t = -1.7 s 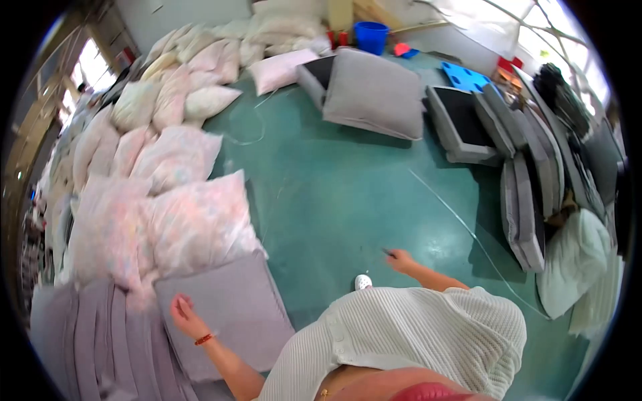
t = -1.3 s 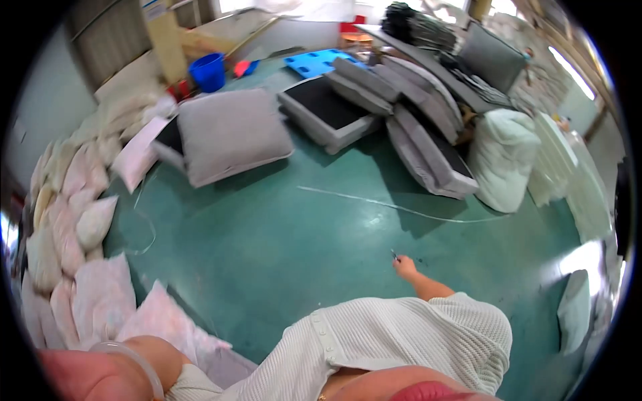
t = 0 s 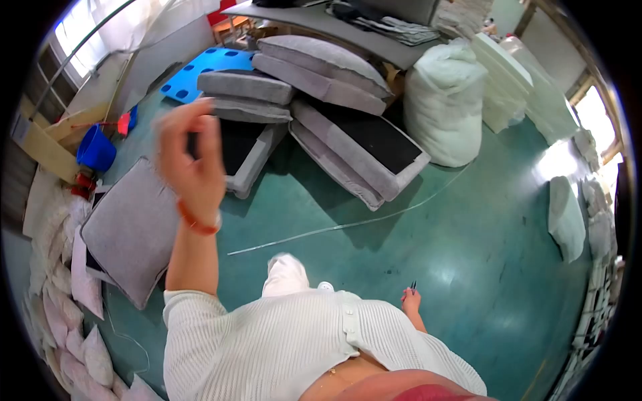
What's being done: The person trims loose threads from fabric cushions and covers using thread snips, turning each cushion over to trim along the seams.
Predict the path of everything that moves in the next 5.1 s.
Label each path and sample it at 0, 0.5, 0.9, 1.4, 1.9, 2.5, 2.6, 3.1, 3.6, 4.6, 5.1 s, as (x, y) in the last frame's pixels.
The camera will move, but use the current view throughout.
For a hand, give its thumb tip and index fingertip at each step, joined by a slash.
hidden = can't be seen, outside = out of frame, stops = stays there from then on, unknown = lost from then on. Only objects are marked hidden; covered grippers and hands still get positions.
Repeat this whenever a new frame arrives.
black thread snips: (413, 288) (392, 178) (391, 157) (401, 219) (427, 248) (430, 238) (426, 232) (449, 226) (451, 228) (448, 222) (448, 222)
grey two-layer sofa cushion: (321, 72) (318, 61) (322, 68) (355, 54) (396, 138) (395, 144) (399, 147) (370, 151) (370, 151) (369, 145) (368, 144)
left hand: (202, 126)/(205, 110) (315, 53)/(311, 63) (320, 56)/(313, 63) (352, 13)/(348, 16) (459, 177)/(451, 174) (436, 188)/(439, 186) (416, 162)/(426, 157) (377, 152)/(390, 142) (374, 156)/(389, 146) (426, 174)/(427, 172) (428, 160)/(429, 158)
right hand: (408, 287)/(404, 292) (390, 176)/(386, 179) (389, 155)/(383, 157) (397, 218)/(390, 219) (424, 236)/(427, 239) (427, 229)/(433, 233) (424, 224)/(429, 228) (443, 215)/(441, 224) (443, 218)/(441, 224) (441, 213)/(440, 218) (441, 213)/(440, 218)

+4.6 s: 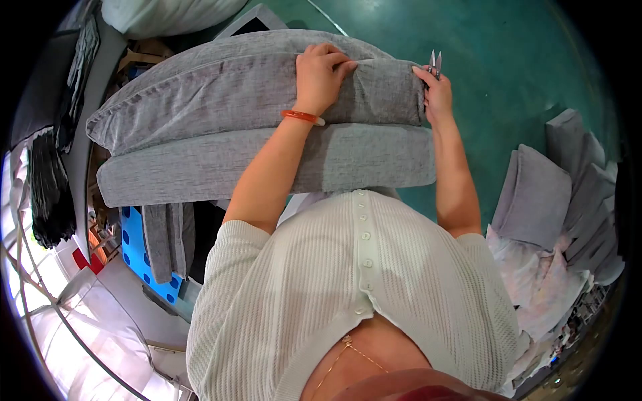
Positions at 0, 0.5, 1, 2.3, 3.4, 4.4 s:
black thread snips: (434, 66) (435, 67) (442, 71) (434, 61) (262, 139) (215, 130)
grey two-layer sofa cushion: (266, 120) (265, 123) (228, 137) (232, 140) (189, 162) (209, 163)
left hand: (355, 68)/(350, 64) (332, 57)/(328, 55) (128, 162)/(119, 164) (198, 124)/(195, 125) (101, 209)/(107, 201) (183, 171)/(179, 164)
right hand: (416, 68)/(422, 72) (417, 68)/(423, 72) (428, 69)/(432, 72) (432, 49)/(414, 47) (254, 150)/(258, 138) (208, 136)/(202, 130)

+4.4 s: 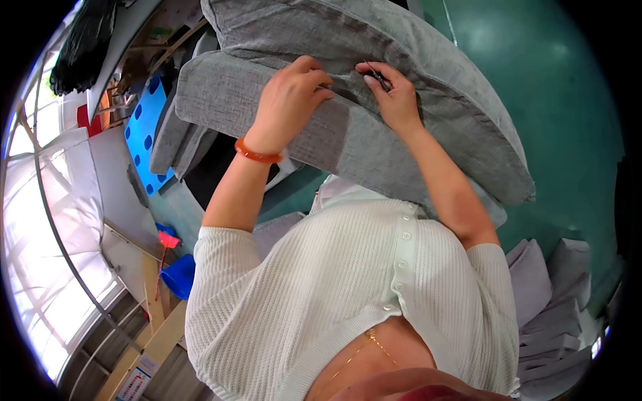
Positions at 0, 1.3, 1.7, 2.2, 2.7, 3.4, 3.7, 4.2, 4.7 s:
black thread snips: (379, 78) (379, 75) (379, 76) (380, 78) (382, 82) (352, 88) (338, 91) (327, 91) (343, 93)
grey two-layer sofa cushion: (356, 105) (363, 114) (360, 110) (347, 104) (351, 106) (346, 103) (341, 106) (344, 107) (351, 100)
left hand: (326, 92)/(326, 82) (361, 102)/(360, 97) (255, 164)/(253, 164) (201, 92)/(198, 91) (308, 87)/(305, 84) (301, 87)/(302, 80) (301, 81)/(299, 79) (304, 78)/(300, 75) (194, 67)/(198, 67)
right hand: (368, 77)/(364, 66) (385, 68)/(363, 73) (387, 70)/(361, 75) (388, 69)/(363, 76) (387, 70)/(364, 76) (366, 81)/(352, 83) (333, 93)/(335, 86) (323, 95)/(331, 91) (332, 99)/(337, 91)

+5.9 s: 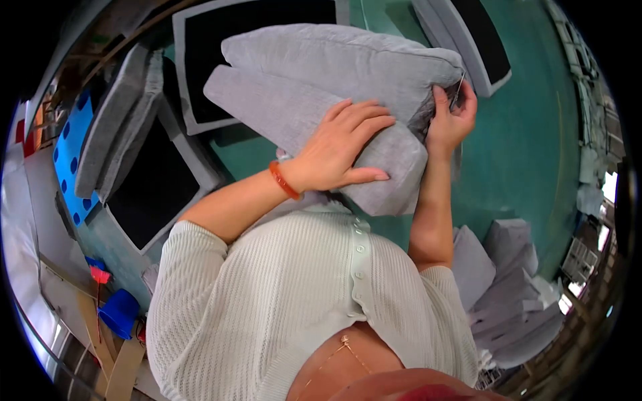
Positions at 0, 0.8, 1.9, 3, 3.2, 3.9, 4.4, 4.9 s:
black thread snips: (457, 94) hidden (438, 211) (427, 213) (430, 219) (454, 259) stops
grey two-layer sofa cushion: (341, 100) (404, 164) (414, 188) (427, 195) (438, 205) (438, 223) stops
left hand: (383, 178)/(387, 120) (420, 166)/(421, 160) (429, 173)/(425, 176) (464, 216)/(468, 211) (469, 221)/(468, 217) (461, 242)/(459, 241) (460, 244)/(457, 243) (464, 241)/(461, 240)
right hand: (432, 85)/(458, 78) (493, 192)/(499, 188) (434, 212)/(440, 215) (422, 213)/(423, 212) (429, 225)/(429, 225) (458, 257)/(449, 256) stops

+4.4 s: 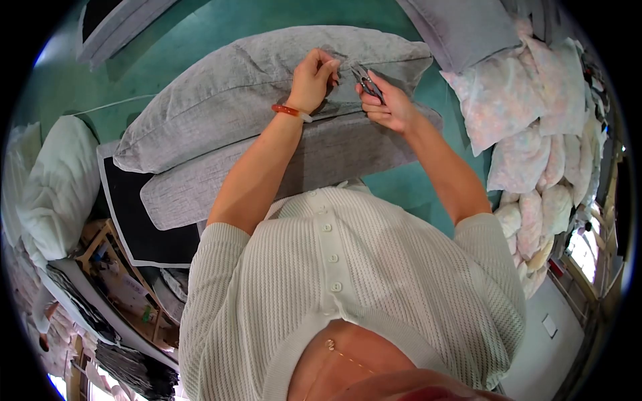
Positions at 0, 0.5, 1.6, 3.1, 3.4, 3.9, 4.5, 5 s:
black thread snips: (368, 84) (365, 82) (374, 87) (376, 94) (381, 101) (303, 111) (215, 134) (229, 128)
grey two-layer sofa cushion: (279, 118) (275, 120) (252, 122) (277, 112) (247, 135) (236, 155) (236, 161) (245, 158)
left hand: (336, 62)/(333, 66) (328, 56)/(327, 61) (197, 275)/(198, 275) (144, 169)/(141, 166) (190, 160)/(193, 152) (195, 160)/(197, 162) (213, 163)/(214, 160) (218, 155)/(218, 156)
right hand: (372, 73)/(362, 92) (369, 71)/(359, 89) (377, 70)/(362, 85) (382, 83)/(370, 93) (386, 93)/(373, 101) (231, 119)/(236, 127) (217, 137)/(225, 141) (227, 125)/(228, 135)

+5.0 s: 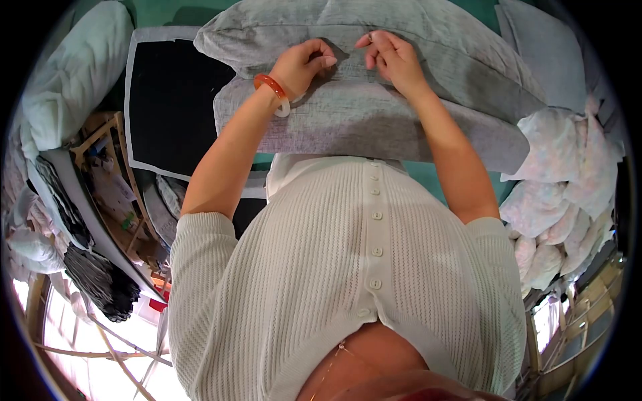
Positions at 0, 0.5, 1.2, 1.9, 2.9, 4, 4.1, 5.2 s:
black thread snips: (372, 40) (364, 59) (371, 77) (322, 69) hidden (579, 184) (582, 194) (583, 214)
grey two-layer sofa cushion: (371, 80) (366, 77) (368, 76) (362, 74) (360, 80) (518, 154) (518, 152) (495, 139)
left hand: (333, 61)/(330, 63) (320, 48)/(321, 52) (318, 41)/(319, 45) (302, 36)/(304, 38) (170, 101)/(164, 94) (545, 126)/(544, 104) (545, 139)/(554, 119) (496, 161)/(496, 152)
right hand: (376, 36)/(362, 46) (361, 64)/(367, 64) (371, 81)/(384, 77) (323, 76)/(339, 72) (423, 80)/(410, 74) (566, 173)/(574, 180) (568, 184)/(576, 190) (576, 199)/(579, 203)

